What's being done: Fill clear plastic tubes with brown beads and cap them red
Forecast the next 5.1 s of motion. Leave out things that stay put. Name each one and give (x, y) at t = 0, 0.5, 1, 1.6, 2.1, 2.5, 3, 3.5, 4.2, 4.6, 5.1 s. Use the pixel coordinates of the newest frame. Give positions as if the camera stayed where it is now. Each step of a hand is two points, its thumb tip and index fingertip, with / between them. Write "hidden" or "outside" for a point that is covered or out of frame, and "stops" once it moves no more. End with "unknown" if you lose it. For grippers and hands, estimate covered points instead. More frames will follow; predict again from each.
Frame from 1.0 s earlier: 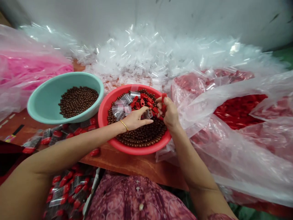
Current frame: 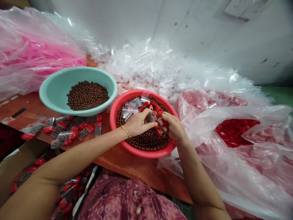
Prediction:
red plastic cap: (161, 113) (161, 111) (156, 111) (156, 119) (152, 113) (153, 114) (154, 115) (154, 118) (159, 125) (155, 128) (107, 121)
clear plastic tube: (150, 117) (148, 115) (148, 117) (149, 119) (150, 118) (151, 119) (152, 120) (151, 122) (152, 126) (151, 129) (101, 126)
left hand: (155, 122)/(151, 116) (153, 119)/(148, 113) (152, 121)/(148, 116) (152, 124)/(150, 118) (152, 123)/(149, 115) (151, 124)/(149, 117) (152, 124)/(150, 119) (151, 127)/(148, 121) (152, 132)/(151, 124) (151, 134)/(151, 124) (112, 128)/(107, 123)
right hand: (161, 113)/(159, 117) (157, 114)/(155, 112) (159, 112)/(154, 110) (150, 122)/(153, 118) (155, 114)/(150, 110) (155, 116)/(151, 111) (157, 117)/(153, 111) (154, 121)/(150, 114) (168, 99)/(149, 99) (153, 104)/(146, 99) (159, 113)/(156, 115)

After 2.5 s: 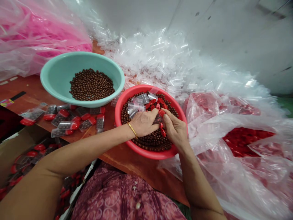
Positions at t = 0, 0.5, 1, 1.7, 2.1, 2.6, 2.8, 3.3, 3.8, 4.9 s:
red plastic cap: (162, 113) (163, 114) (161, 117) (166, 125) (162, 129) (111, 116) (108, 116) (77, 129) hidden hidden
clear plastic tube: (158, 119) (160, 120) (158, 122) (159, 125) (158, 129) (105, 120) (103, 122) (70, 133) hidden hidden
bunch of red-capped bead tubes: (65, 120) (65, 120) (65, 120) (65, 120) (65, 120) (65, 120) (65, 120) (65, 120) (54, 126) (59, 138)
left hand: (158, 123)/(156, 115) (158, 124)/(156, 117) (157, 126)/(155, 120) (158, 132)/(157, 123) (157, 133)/(157, 124) (116, 123)/(111, 118) (112, 124)/(105, 113) (79, 134)/(71, 126) (80, 109)/(64, 100) (90, 111)/(75, 104)
right hand: (164, 116)/(159, 110) (166, 117)/(161, 110) (162, 121)/(158, 113) (182, 99)/(158, 97) (166, 103)/(156, 96) (168, 113)/(163, 114) (154, 123)/(152, 121) (155, 127)/(155, 124) (154, 127)/(154, 125) (154, 129)/(154, 127)

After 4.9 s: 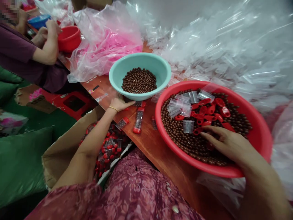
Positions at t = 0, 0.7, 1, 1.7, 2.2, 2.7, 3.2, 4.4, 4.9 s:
bunch of red-capped bead tubes: (114, 116) (118, 143) stops
red plastic cap: hidden hidden hidden hidden hidden hidden (244, 113) (249, 111) (253, 118)
left hand: (134, 101)/(125, 95) (108, 125)/(107, 120) (151, 118)/(158, 115) (202, 125)/(191, 121) (184, 126)/(181, 128) (219, 129)/(216, 127) (237, 122)/(232, 119) (230, 123)/(233, 117) (221, 130)/(227, 127)
right hand: (202, 132)/(201, 131) (204, 131)/(201, 129) (215, 129)/(209, 124) (222, 122)/(223, 123) (239, 118)/(234, 115) unknown

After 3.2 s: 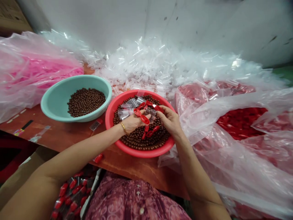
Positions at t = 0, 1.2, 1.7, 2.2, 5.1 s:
left hand: (154, 116)/(154, 114) (152, 118)/(153, 113) (150, 124)/(153, 121) (151, 122)/(152, 117) unknown

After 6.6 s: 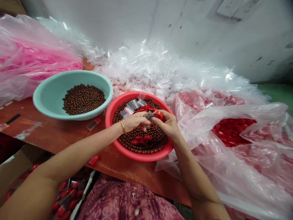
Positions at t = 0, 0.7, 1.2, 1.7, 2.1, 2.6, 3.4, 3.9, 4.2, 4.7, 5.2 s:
clear plastic tube: (149, 116) (148, 120) (148, 120) (149, 130) (143, 122) hidden hidden hidden hidden hidden hidden
red plastic cap: (158, 114) (153, 113) (152, 116) (154, 130) (150, 120) hidden hidden hidden hidden hidden hidden
red plastic cap: hidden hidden hidden hidden hidden (142, 130) (156, 120) (164, 110) (170, 109) (156, 112) (154, 113)
left hand: (150, 124)/(150, 121) (151, 126)/(149, 122) (150, 127)/(149, 124) (149, 136)/(148, 133) (142, 128)/(140, 124) unknown
right hand: (151, 118)/(154, 117) (155, 116)/(149, 111) (153, 116)/(148, 114) (154, 106)/(143, 104) (154, 111)/(143, 113) (149, 134)/(143, 130) (152, 121)/(154, 123) (162, 114)/(161, 115) (167, 112)/(163, 114) (158, 117)/(152, 115) (156, 119)/(150, 113)

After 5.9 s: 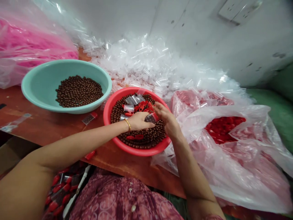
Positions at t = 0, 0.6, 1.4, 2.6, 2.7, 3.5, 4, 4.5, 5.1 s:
clear plastic tube: hidden hidden hidden (128, 119) (128, 119) (145, 120) (147, 119) (148, 117) (149, 119)
red plastic cap: hidden hidden hidden (139, 129) (147, 122) (166, 120) (167, 120) (170, 117) (164, 114)
left hand: (154, 127)/(150, 125) (153, 117)/(150, 119) (154, 118)/(152, 119) (47, 181)/(55, 181) (54, 161)/(60, 162) (146, 124)/(141, 126) (150, 123)/(150, 122) (152, 120)/(150, 117) (151, 127)/(151, 120)
right hand: (156, 113)/(150, 103) (143, 124)/(151, 106) (145, 120)/(153, 108) (145, 132)/(143, 132) (150, 127)/(148, 126) (164, 120)/(163, 117) (165, 119)/(164, 116) (168, 114)/(167, 115) (163, 113)/(165, 113)

